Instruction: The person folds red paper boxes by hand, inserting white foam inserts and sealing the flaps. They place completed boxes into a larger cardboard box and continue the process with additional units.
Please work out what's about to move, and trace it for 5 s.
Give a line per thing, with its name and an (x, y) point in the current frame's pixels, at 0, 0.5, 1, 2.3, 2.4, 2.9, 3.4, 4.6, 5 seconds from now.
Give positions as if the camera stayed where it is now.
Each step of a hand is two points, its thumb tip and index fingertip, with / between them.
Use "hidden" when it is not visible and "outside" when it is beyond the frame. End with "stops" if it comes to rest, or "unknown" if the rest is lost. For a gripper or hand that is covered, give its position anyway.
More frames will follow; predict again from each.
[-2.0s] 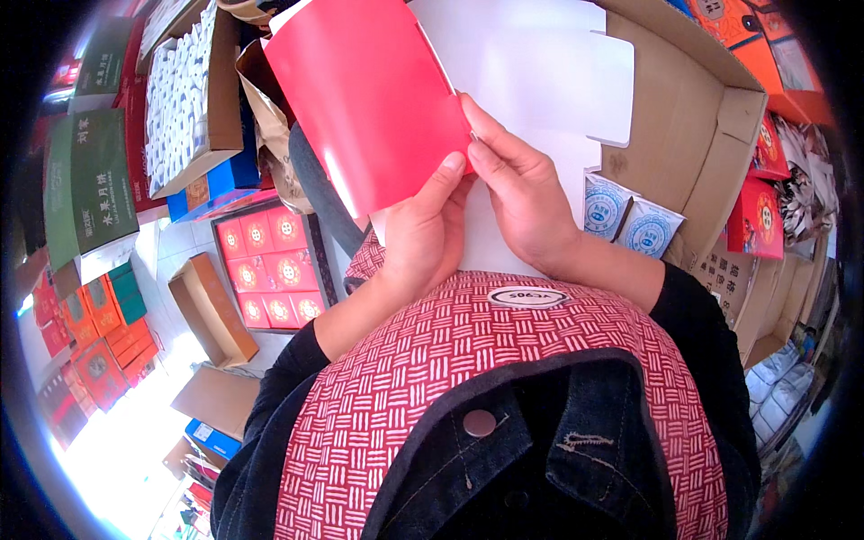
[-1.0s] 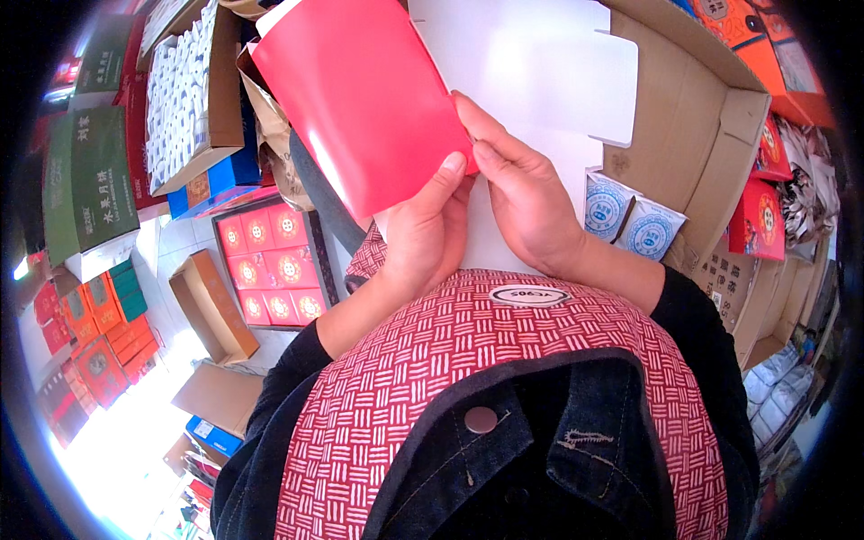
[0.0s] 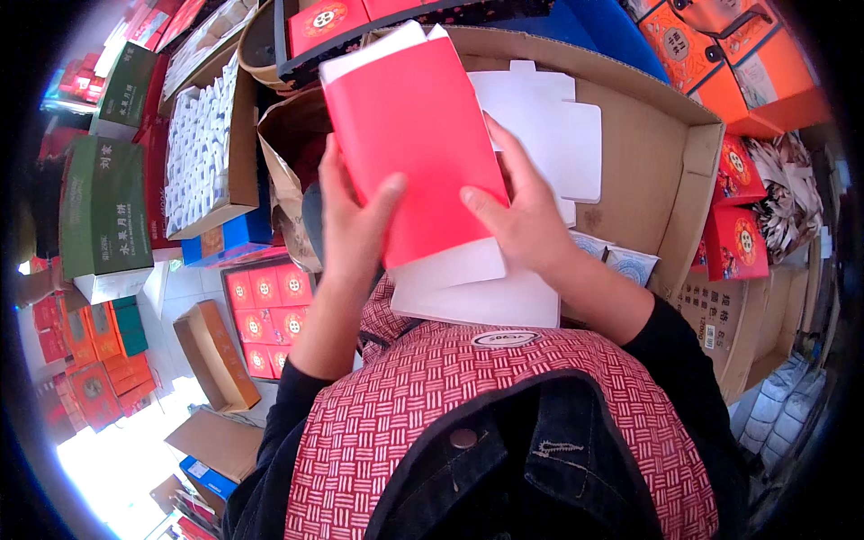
red paper box: (413, 151) (429, 158) (470, 162) (494, 189) (492, 190) (497, 192) (507, 198) (503, 195) (497, 199)
left hand: (390, 178)/(337, 136) (409, 177)/(370, 135) (435, 158)/(393, 106) (419, 112)/(433, 92) (418, 112)/(430, 90) (430, 115)/(441, 96) (456, 126)/(441, 94) (439, 128)/(440, 109) (426, 122)/(427, 116)
right hand: (472, 188)/(492, 123) (508, 171)/(497, 126) (503, 123)/(522, 53) (569, 94)/(558, 54) (582, 95)/(573, 60) (567, 81)/(562, 89) (502, 107)/(471, 94) (568, 92)/(556, 86) (556, 120)/(544, 100)

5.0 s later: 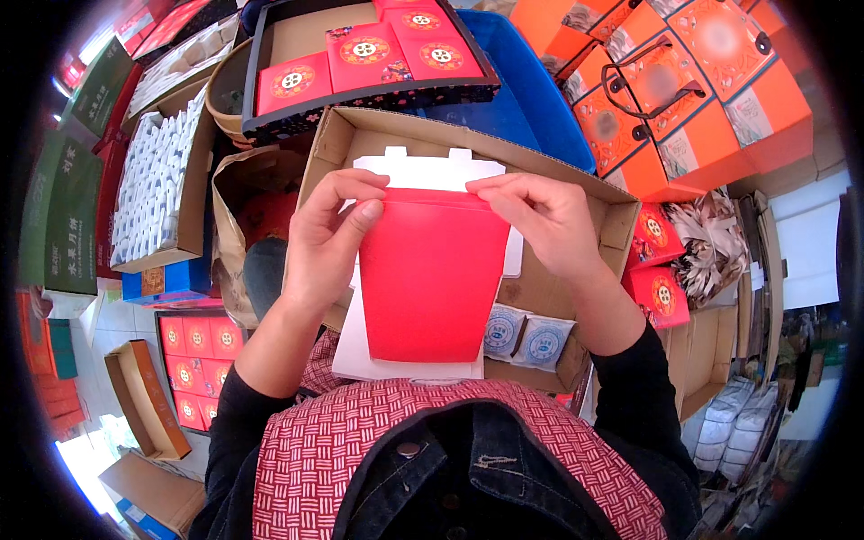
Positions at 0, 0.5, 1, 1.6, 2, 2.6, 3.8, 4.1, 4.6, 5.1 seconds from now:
red paper box: (432, 277) (409, 289) (381, 207) (399, 209) (442, 191) (416, 257) (413, 254) (410, 254) (411, 257) (412, 263)
blue and white sachet: (543, 343) (543, 343) (531, 352) (515, 183) hidden hidden hidden hidden hidden hidden
left hand: (377, 206)/(378, 201) (409, 248)/(412, 184) (288, 201)/(318, 204) (319, 222)/(353, 220) (355, 244)/(363, 218) (359, 189)/(379, 171) (391, 208)/(348, 153) (396, 220)/(353, 152) (396, 218)/(359, 162) (392, 206)/(371, 187)
right hand: (487, 210)/(479, 192) (465, 229)/(449, 201) (492, 353)/(493, 318) (570, 159)/(585, 124) (462, 208)/(499, 170) (465, 213)/(460, 171) (412, 185)/(383, 167) (414, 185)/(383, 169) (410, 188)/(382, 177) (401, 184)/(388, 181)

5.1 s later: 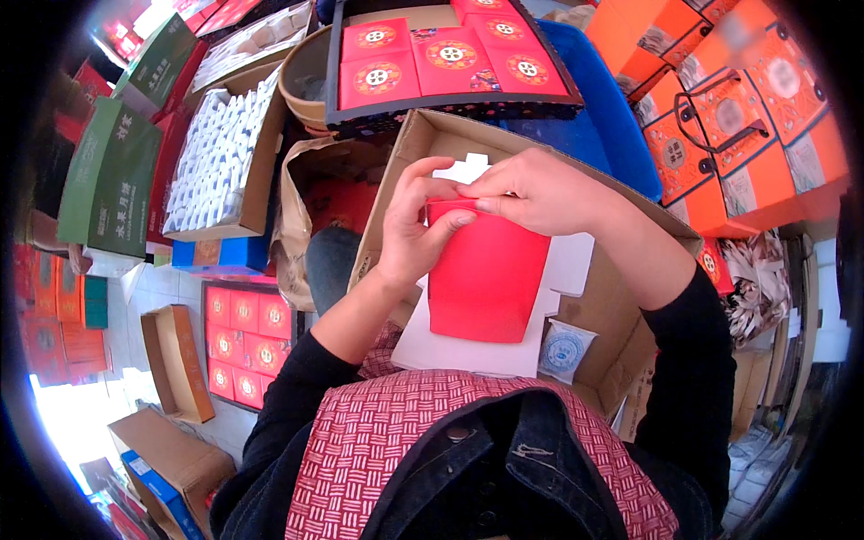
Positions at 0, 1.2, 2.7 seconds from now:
red paper box: (486, 273) (484, 269) (404, 13)
left hand: (472, 215)/(454, 194) (476, 228)/(453, 160) (386, 19)/(378, 27)
right hand: (485, 195)/(469, 189) (544, 215)/(535, 213) (558, 168)/(569, 157)

